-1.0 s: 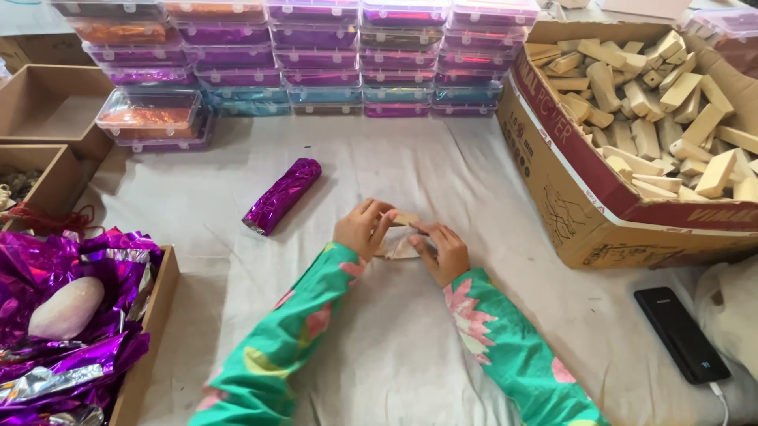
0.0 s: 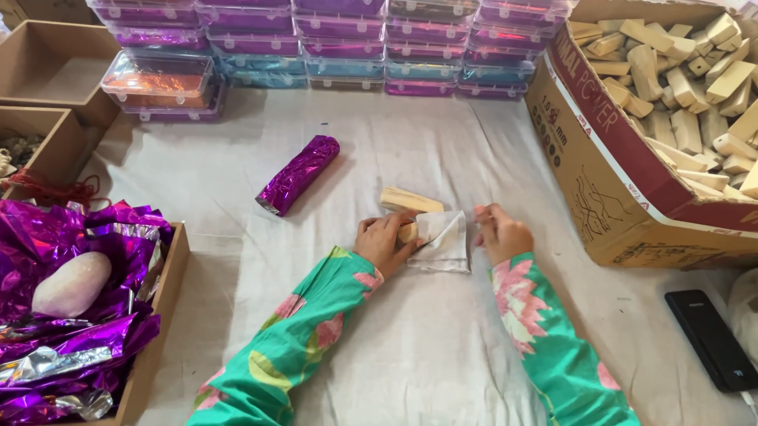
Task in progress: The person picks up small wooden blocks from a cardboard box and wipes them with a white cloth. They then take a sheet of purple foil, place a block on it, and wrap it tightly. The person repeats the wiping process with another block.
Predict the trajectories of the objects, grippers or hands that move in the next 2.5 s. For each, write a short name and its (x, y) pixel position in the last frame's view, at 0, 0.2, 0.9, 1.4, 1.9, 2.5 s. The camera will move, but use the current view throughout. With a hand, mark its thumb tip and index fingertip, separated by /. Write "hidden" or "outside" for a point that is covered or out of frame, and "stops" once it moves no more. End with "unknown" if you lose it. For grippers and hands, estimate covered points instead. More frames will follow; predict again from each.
left hand: (421, 242)/(412, 214) (421, 243)/(413, 218) (421, 243)/(416, 222) (422, 243)/(416, 223) (422, 243)/(416, 224) (412, 238)/(413, 231)
right hand: (476, 212)/(477, 219) (451, 224)/(464, 227) (462, 224)/(468, 196) (469, 224)/(473, 189) (463, 241)/(452, 232) (447, 230)/(454, 218)

